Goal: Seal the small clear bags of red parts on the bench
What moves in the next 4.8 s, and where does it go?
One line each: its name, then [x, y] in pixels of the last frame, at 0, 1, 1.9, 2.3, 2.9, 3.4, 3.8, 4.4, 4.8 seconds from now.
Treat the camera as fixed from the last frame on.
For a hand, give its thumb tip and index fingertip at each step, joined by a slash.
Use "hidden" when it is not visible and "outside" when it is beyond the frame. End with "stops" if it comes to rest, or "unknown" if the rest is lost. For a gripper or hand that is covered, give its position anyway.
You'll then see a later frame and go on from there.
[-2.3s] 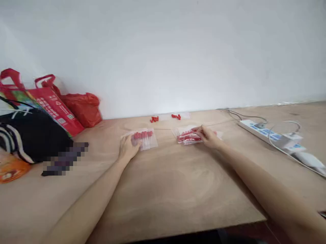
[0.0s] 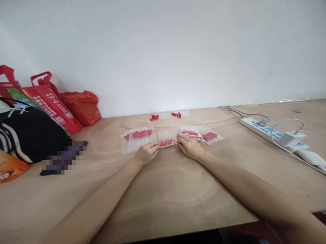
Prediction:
clear bag of red parts: [167, 138] [167, 138] [164, 140] [163, 139] [171, 136] [192, 132] stops
clear bag of red parts: [209, 136] [209, 136] [209, 136] [209, 136] [211, 136] [212, 113] [172, 139] stops
clear bag of red parts: [190, 132] [190, 132] [190, 132] [190, 132] [190, 132] [206, 132] [214, 131] stops
left hand: [160, 148]/[162, 148] [161, 148]/[163, 147] [155, 149]/[157, 149] [155, 148]/[157, 143] [169, 141]/[173, 139] [188, 139]/[190, 133] [163, 147]/[165, 139] [167, 154]/[170, 148] [166, 149]/[169, 145]
right hand: [179, 143]/[178, 145] [166, 147]/[166, 148] [174, 143]/[176, 144] [187, 135]/[191, 134] [211, 134]/[217, 137] [212, 117]/[213, 119] [174, 137]/[176, 138] [183, 144]/[176, 141] [181, 143]/[178, 145]

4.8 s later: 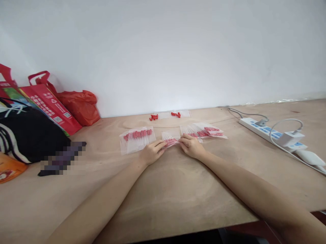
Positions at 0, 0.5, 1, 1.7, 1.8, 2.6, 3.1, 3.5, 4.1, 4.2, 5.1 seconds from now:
clear bag of red parts: [171, 138] [171, 138] [170, 138] [169, 138] [169, 138] [168, 140] [184, 128] [191, 132] [194, 130] stops
clear bag of red parts: [136, 138] [136, 138] [136, 138] [136, 138] [136, 138] [136, 138] [136, 138] [135, 138] [133, 141] [133, 138] [167, 142]
left hand: [166, 149]/[168, 145] [161, 146]/[164, 145] [160, 146]/[164, 145] [164, 146]/[167, 145] [163, 146]/[167, 145] [159, 149]/[163, 149] [147, 138]/[145, 132] [142, 136]/[130, 133] [137, 137]/[133, 134] [136, 135]/[131, 131] [168, 149]/[168, 138]
right hand: [181, 143]/[178, 145] [183, 143]/[180, 145] [181, 142]/[179, 142] [169, 145]/[169, 145] [169, 145]/[169, 146] [176, 147]/[179, 141] [191, 131]/[186, 131] [202, 135]/[200, 133] [186, 142]/[186, 141] [183, 143]/[181, 142] [177, 147]/[171, 142]

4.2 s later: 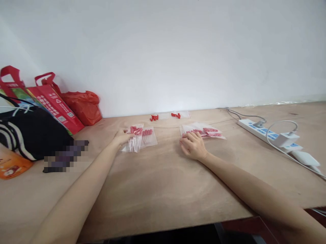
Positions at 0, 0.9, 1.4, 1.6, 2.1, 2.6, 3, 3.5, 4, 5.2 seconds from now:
clear bag of red parts: [134, 138] [167, 142] [167, 139] stops
left hand: [137, 135]/[132, 130] [168, 148]/[167, 138] [166, 148]/[170, 141] [165, 144]/[168, 139] [167, 144]/[169, 140] [164, 145]/[168, 142] [161, 149]/[163, 143] [157, 146]/[159, 145] [158, 145]/[161, 144] [167, 145]/[169, 144]
right hand: [182, 143]/[180, 142] [176, 147]/[171, 142] [174, 145]/[170, 142] [175, 145]/[170, 139] [177, 145]/[175, 147] [178, 145]/[175, 146] [178, 143]/[178, 145] [179, 140]/[178, 142] [178, 140]/[177, 141] [174, 142]/[174, 143]

